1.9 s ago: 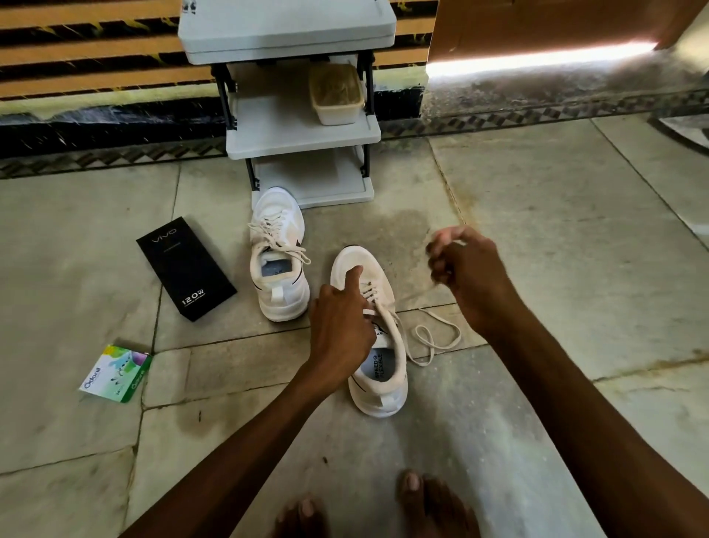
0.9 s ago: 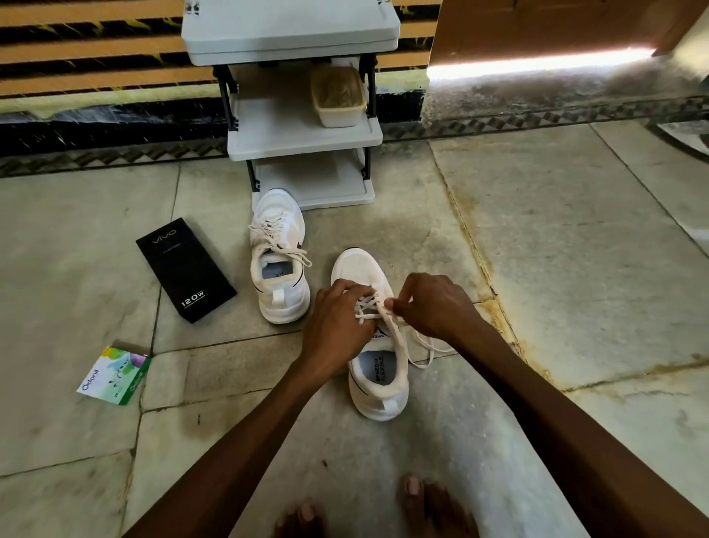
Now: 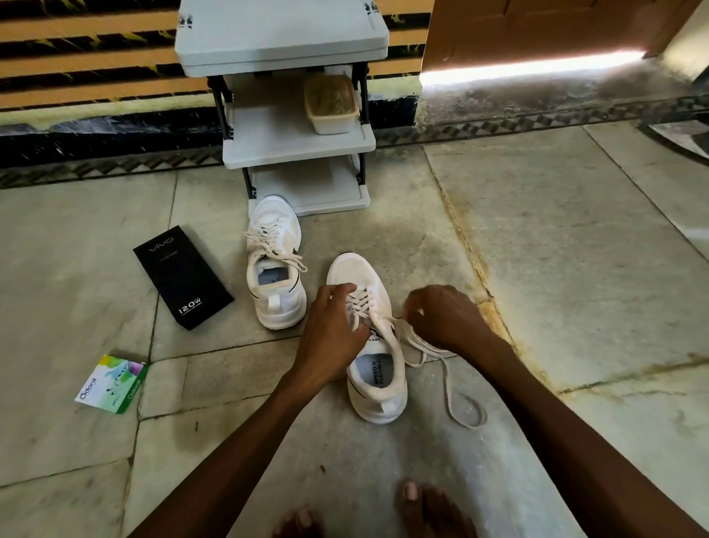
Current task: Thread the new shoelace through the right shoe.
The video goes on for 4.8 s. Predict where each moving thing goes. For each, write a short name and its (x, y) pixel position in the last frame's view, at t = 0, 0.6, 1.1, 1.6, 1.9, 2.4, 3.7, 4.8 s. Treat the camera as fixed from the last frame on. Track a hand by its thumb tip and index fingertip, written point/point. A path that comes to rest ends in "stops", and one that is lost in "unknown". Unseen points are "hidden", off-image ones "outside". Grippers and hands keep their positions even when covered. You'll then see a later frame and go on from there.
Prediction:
white shoelace: (408, 333) (398, 315) (393, 302) (403, 302) (413, 294) (393, 312) (370, 299) (357, 303)
left hand: (364, 323)/(355, 285) (375, 317)/(379, 282) (360, 242)/(373, 249) (354, 242)/(363, 242) (346, 251)/(353, 240) (372, 293)/(383, 306) (343, 323)/(336, 294) (346, 321)/(348, 318)
right hand: (408, 309)/(409, 315) (381, 253)/(385, 286) (394, 327)/(406, 339) (425, 342)/(434, 336) (409, 317)/(410, 332) (397, 280)/(391, 284) (357, 314)/(368, 315) (363, 322)/(366, 315)

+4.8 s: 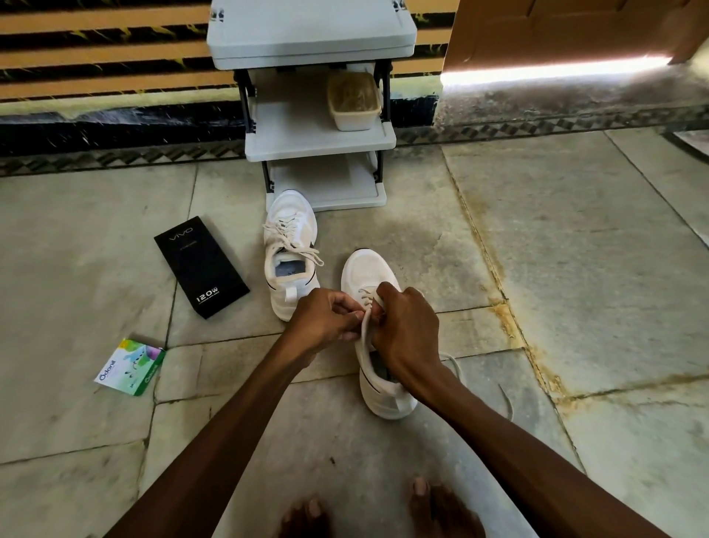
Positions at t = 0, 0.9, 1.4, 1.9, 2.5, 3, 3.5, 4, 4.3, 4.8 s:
white sneaker: (373, 333) (375, 333) (377, 334) (376, 335) (375, 335) (377, 334) (377, 321) (379, 316) (382, 317) (385, 316)
white shoelace: (373, 298) (359, 298) (367, 301) (367, 305) (367, 301) (367, 298) (368, 289) (380, 292) (389, 296) (395, 297)
left hand: (362, 316)/(363, 313) (294, 227)/(307, 231) (331, 268)/(348, 271) (343, 316)/(340, 318) (329, 271)/(338, 279) (316, 297)/(329, 289) (315, 257)/(326, 258) (363, 280)/(376, 280) (382, 295)/(383, 294) (383, 292)/(387, 282)
right hand: (379, 318)/(382, 311) (366, 324)/(390, 295) (363, 329)/(399, 296) (365, 327)/(404, 304) (370, 322)/(400, 301) (375, 326)/(396, 316) (386, 302)/(400, 308) (390, 309)/(397, 305) (399, 308)/(402, 307) (398, 309)/(401, 305)

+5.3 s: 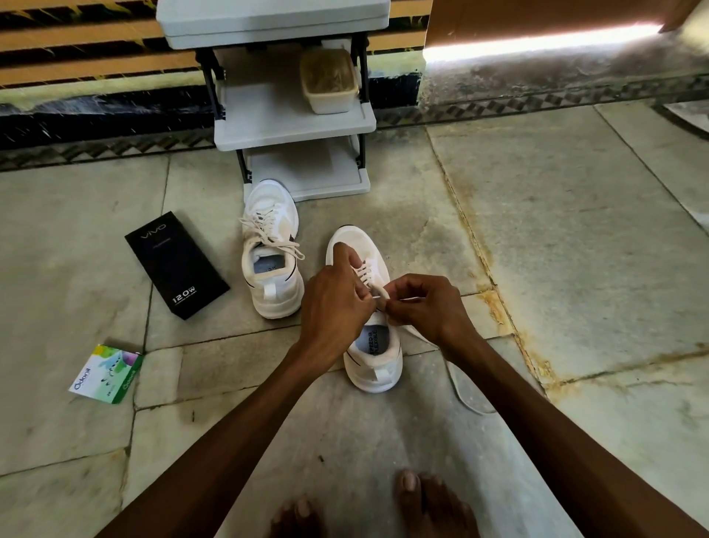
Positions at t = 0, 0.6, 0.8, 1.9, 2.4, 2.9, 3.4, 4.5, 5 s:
white shoelace: (379, 289) (376, 292) (377, 292) (403, 314) (397, 305) (397, 311) (380, 299) (385, 293) (395, 292)
left hand: (367, 291)/(360, 265) (373, 292)/(362, 269) (371, 294)/(362, 261) (371, 300)/(378, 282) (356, 299)/(364, 269) (357, 297)/(352, 289) (355, 297)/(358, 286) (350, 298)/(354, 277) (372, 283)/(373, 268)
right hand: (381, 304)/(385, 300) (376, 312)/(378, 294) (389, 299)/(380, 293) (390, 265)/(391, 288) (403, 256)/(404, 284) (412, 309)/(422, 323) (381, 291)/(397, 307) (397, 305)/(394, 278) (397, 273)/(390, 271)

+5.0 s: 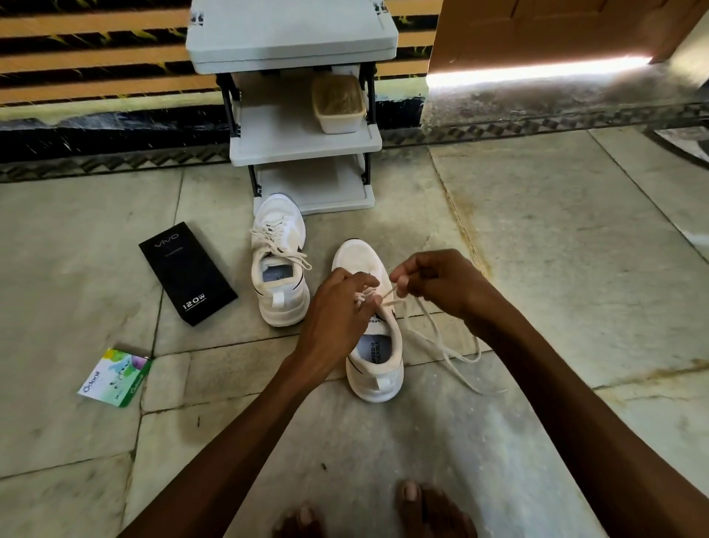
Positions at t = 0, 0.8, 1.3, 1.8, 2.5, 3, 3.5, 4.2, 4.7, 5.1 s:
white shoelace: (399, 302) (388, 271) (374, 283) (366, 288) (362, 281) (354, 281) (349, 290) (360, 293) (349, 260) (356, 285)
left hand: (377, 293)/(378, 279) (354, 221)/(361, 221) (365, 311)/(356, 283) (350, 313)/(339, 296) (341, 306)/(348, 305) (343, 310)/(346, 307) (266, 224)/(277, 226) (343, 290)/(350, 310) (327, 205)/(341, 218) (338, 254)/(336, 249)
right hand: (401, 284)/(395, 281) (428, 335)/(424, 342) (388, 299)/(380, 295) (356, 304)/(364, 302) (364, 307)/(364, 304) (348, 307)/(365, 290) (364, 341)/(392, 298) (367, 342)/(397, 298) (367, 340)/(392, 297) (375, 319)/(391, 300)

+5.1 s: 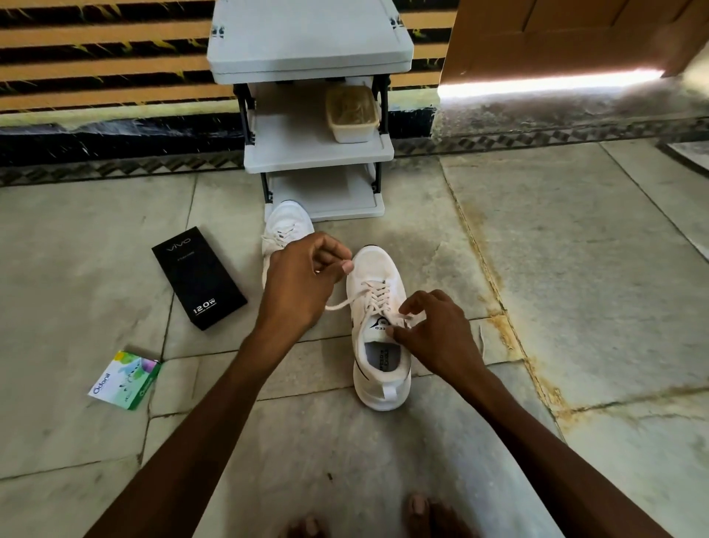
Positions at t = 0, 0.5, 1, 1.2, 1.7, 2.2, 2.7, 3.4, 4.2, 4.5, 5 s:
white shoelace: (368, 294) (376, 286) (369, 286) (382, 299) (378, 291) (377, 294) (388, 296) (410, 324) (406, 306) (407, 321) (390, 306)
left hand: (350, 263)/(349, 258) (360, 252)/(358, 260) (371, 225)/(372, 228) (368, 285)/(382, 283) (386, 320)/(399, 313) (392, 328)/(393, 297) (396, 321)/(384, 287) (382, 324)/(398, 292) (361, 328)/(370, 299) (372, 324)/(375, 304) (375, 323)/(379, 303)
right hand: (385, 328)/(401, 309) (389, 329)/(399, 326) (388, 332)/(399, 326) (392, 331)/(400, 324) (403, 329)/(404, 326) (399, 330)/(404, 327) (402, 326)/(403, 325) (424, 279)/(417, 276) (430, 264)/(430, 272) (422, 319)/(436, 340) (399, 310)/(399, 304)

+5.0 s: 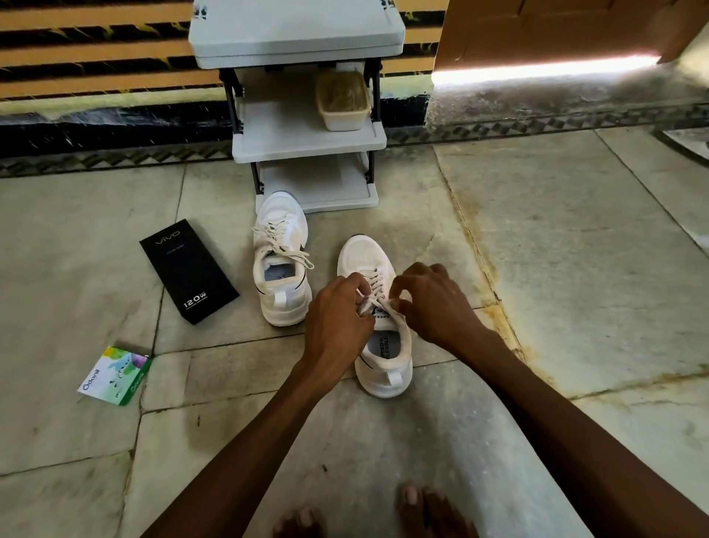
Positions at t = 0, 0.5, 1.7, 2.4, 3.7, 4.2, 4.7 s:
white shoelace: (383, 297) (400, 305) (407, 281) (382, 289) (371, 288) stops
left hand: (368, 315)/(372, 295) (380, 310)/(380, 289) (372, 256)/(366, 241) (366, 302)/(367, 294) (356, 312)/(359, 314) (356, 313)/(357, 314) (352, 305)/(354, 309)
right hand: (393, 302)/(392, 295) (402, 296)/(404, 301) (413, 287)/(406, 297) (383, 305)/(390, 299) (372, 314)/(381, 317) (372, 314)/(380, 319) (367, 314)/(378, 309)

